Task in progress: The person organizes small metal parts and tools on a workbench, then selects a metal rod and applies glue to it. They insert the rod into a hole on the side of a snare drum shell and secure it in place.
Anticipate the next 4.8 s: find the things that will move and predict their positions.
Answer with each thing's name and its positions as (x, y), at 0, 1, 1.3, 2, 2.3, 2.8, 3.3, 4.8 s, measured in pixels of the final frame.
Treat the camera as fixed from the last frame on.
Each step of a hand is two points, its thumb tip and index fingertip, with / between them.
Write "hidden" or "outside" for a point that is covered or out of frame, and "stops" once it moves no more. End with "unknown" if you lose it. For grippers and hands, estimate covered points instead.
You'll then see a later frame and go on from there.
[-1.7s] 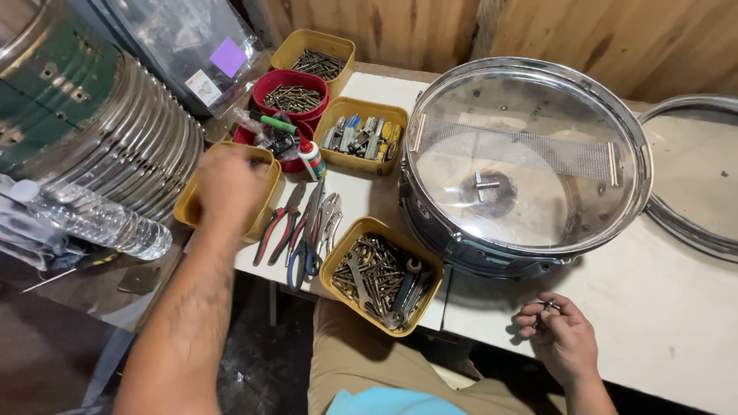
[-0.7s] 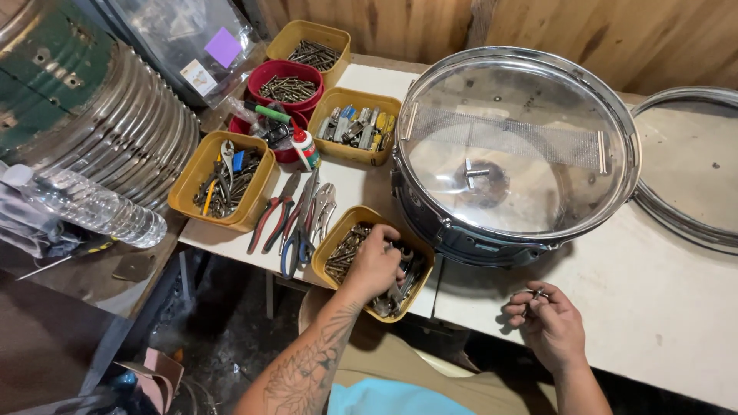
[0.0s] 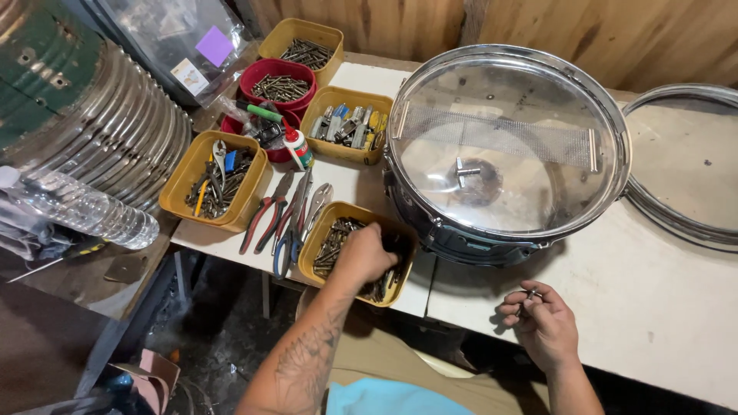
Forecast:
bunch of metal wrenches: (385, 267) (385, 251) (391, 259) (350, 242) (298, 201) (222, 152) (221, 180) (221, 180)
metal tension rod: (527, 297) (527, 298) (526, 298) (520, 291) (547, 184) (542, 181) stops
left hand: (397, 262)/(387, 245) (396, 257)/(387, 242) (385, 262)/(387, 256) (353, 224)/(351, 228) (300, 180)/(305, 178) (231, 154)/(226, 150) (305, 224)/(303, 225) (346, 220)/(346, 210)
right hand: (526, 301)/(524, 287) (526, 300)/(523, 287) (524, 300)/(522, 286) (519, 286)/(511, 268) (545, 185)/(548, 157) (539, 184)/(540, 160) (532, 184)/(530, 162) (532, 184)/(531, 160)

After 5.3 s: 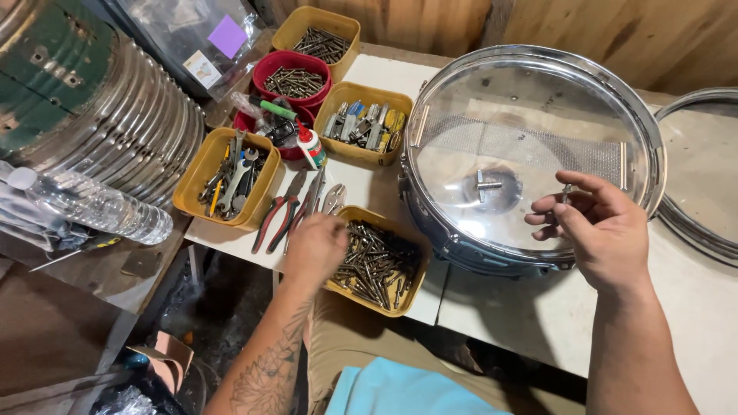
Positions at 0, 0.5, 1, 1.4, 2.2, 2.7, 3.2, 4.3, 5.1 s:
metal tension rod: (564, 197) (564, 195) (565, 196) (564, 196) (568, 195) (569, 195) (569, 196) (565, 195) (586, 294)
left hand: (346, 230)/(347, 225) (354, 224)/(357, 215) (326, 228)/(330, 227) (335, 255)/(353, 257) (345, 278)/(370, 271) (361, 245)/(361, 233) (359, 271)/(390, 273) (367, 276)/(370, 269) (555, 279)/(566, 274)
right hand: (557, 204)/(558, 178) (558, 203)/(559, 176) (559, 202)/(561, 177) (557, 200)/(560, 177) (560, 200)/(566, 176) (562, 202)/(566, 178) (562, 202)/(566, 179) (558, 207)/(563, 172) (580, 297)/(576, 282)

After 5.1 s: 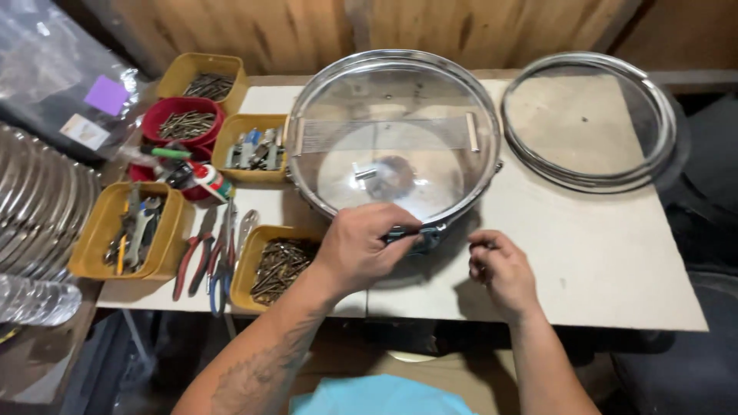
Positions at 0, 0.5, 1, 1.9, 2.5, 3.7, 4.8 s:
metal tension rod: (482, 248) (477, 260) (457, 256) (456, 257) (452, 254) (458, 258) (456, 251)
metal tension rod: (404, 232) (434, 226) (440, 236) stops
left hand: (417, 234)/(421, 227) (441, 224)/(444, 219) (441, 228)/(435, 230) (405, 234)/(403, 225) (380, 253)/(377, 246) (367, 254)/(364, 245) (384, 276)/(380, 265)
right hand: (478, 251)/(472, 239) (458, 264)/(456, 247) (437, 254)/(441, 243) (435, 251)/(444, 240) (438, 246)/(444, 239) (436, 249)/(448, 237) (437, 240)/(443, 233)

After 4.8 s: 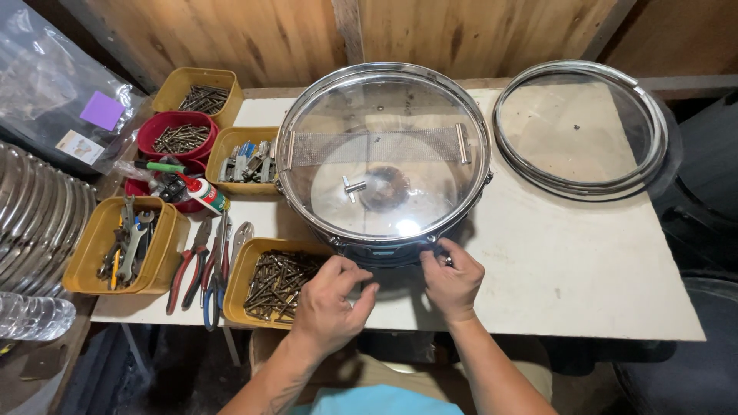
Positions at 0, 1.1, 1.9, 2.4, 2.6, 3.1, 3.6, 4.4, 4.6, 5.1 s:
metal tension rod: (446, 259) (445, 263) (445, 263) (451, 262) (447, 261) (448, 264) (425, 275) (385, 293) (374, 298) (319, 291)
metal tension rod: (432, 242) (432, 243) (431, 243) (432, 242) (433, 240) (436, 241) (405, 234) (333, 217) (309, 211) (256, 287)
left hand: (372, 286)/(368, 275) (385, 238)/(386, 269) (385, 238)/(387, 271) (384, 237)/(386, 270) (384, 237)/(386, 270) (398, 252)/(390, 283) (443, 247)/(435, 254) (416, 217)/(423, 207) (312, 217)/(317, 210) (256, 276)/(259, 265)
right hand: (428, 248)/(433, 241) (429, 251)/(436, 244) (430, 252)/(436, 244) (427, 251)/(438, 244) (431, 249)/(435, 245) (429, 253)/(441, 244) (444, 260)/(444, 260) (440, 269)/(426, 263) (395, 282)/(361, 276) (315, 283)/(306, 272)

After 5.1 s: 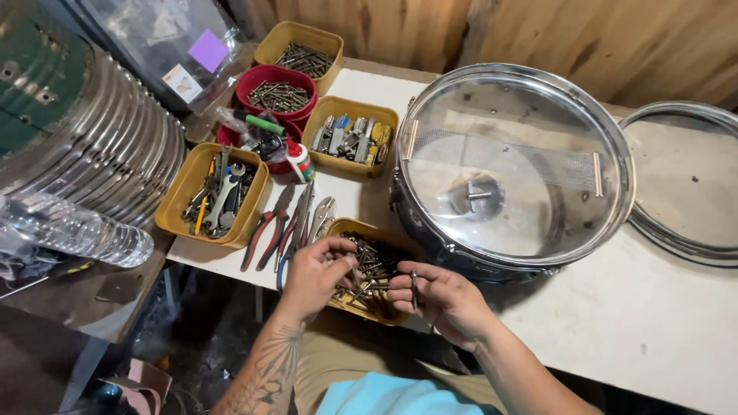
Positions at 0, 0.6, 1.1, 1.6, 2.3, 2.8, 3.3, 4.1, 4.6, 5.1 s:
metal tension rod: (353, 272) (349, 270) (379, 283) (423, 303) (548, 308) (551, 303) (552, 303) (563, 296) (508, 291) (478, 302)
glue bottle with red nozzle: (300, 160) (300, 160) (300, 160) (300, 160) (300, 160) (300, 160) (300, 160) (294, 154) (288, 152) (358, 264)
left hand: (354, 261)/(358, 251) (352, 259)/(352, 247) (376, 288)/(370, 252) (423, 309)/(415, 260) (333, 247)/(328, 236) (359, 257)/(356, 248) (357, 258)/(355, 250) (312, 159)/(292, 145) (305, 158)/(282, 137) (374, 278)/(356, 238)
right hand: (415, 283)/(399, 267) (417, 281)/(412, 267) (387, 281)/(381, 264) (430, 299)/(425, 296) (575, 313)/(572, 303) (571, 309)/(573, 295) (556, 304)/(582, 290) (585, 303)/(592, 293) (525, 302)/(532, 292) (489, 310)/(500, 296)

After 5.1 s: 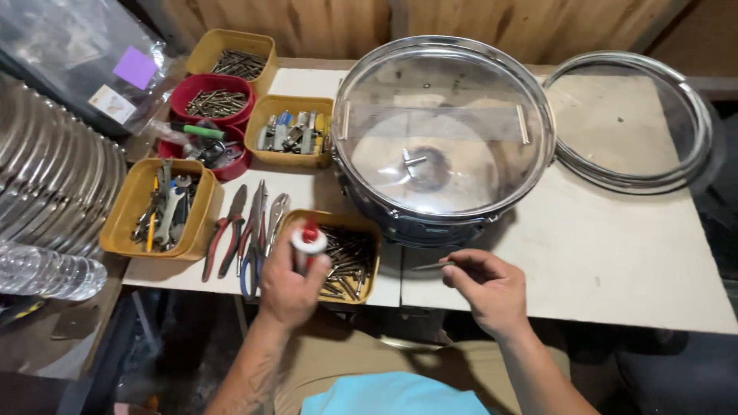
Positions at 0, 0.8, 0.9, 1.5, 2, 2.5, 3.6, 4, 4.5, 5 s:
metal tension rod: (434, 265) (401, 258) (391, 257) (372, 261) (373, 261) (376, 262) (402, 254) (401, 254) (413, 218) (429, 169)
glue bottle with red nozzle: (308, 247) (304, 268) (301, 267) (302, 266) (303, 264) (307, 261) (332, 254) (331, 252) (339, 213) (354, 154)
left hand: (326, 258)/(303, 222) (313, 286)/(302, 246) (306, 283)/(296, 245) (294, 280)/(310, 251) (297, 275)/(315, 249) (298, 273)/(318, 249) (329, 263)/(346, 241) (329, 261)/(344, 241) (332, 222)/(354, 198) (344, 162)/(372, 137)
right hand: (445, 270)/(452, 255) (415, 267)/(423, 252) (406, 266)/(412, 250) (383, 269)/(390, 255) (383, 269)/(390, 255) (386, 270)/(393, 256) (410, 263)/(416, 249) (409, 262)/(416, 249) (421, 227)/(429, 213) (438, 177)/(448, 166)

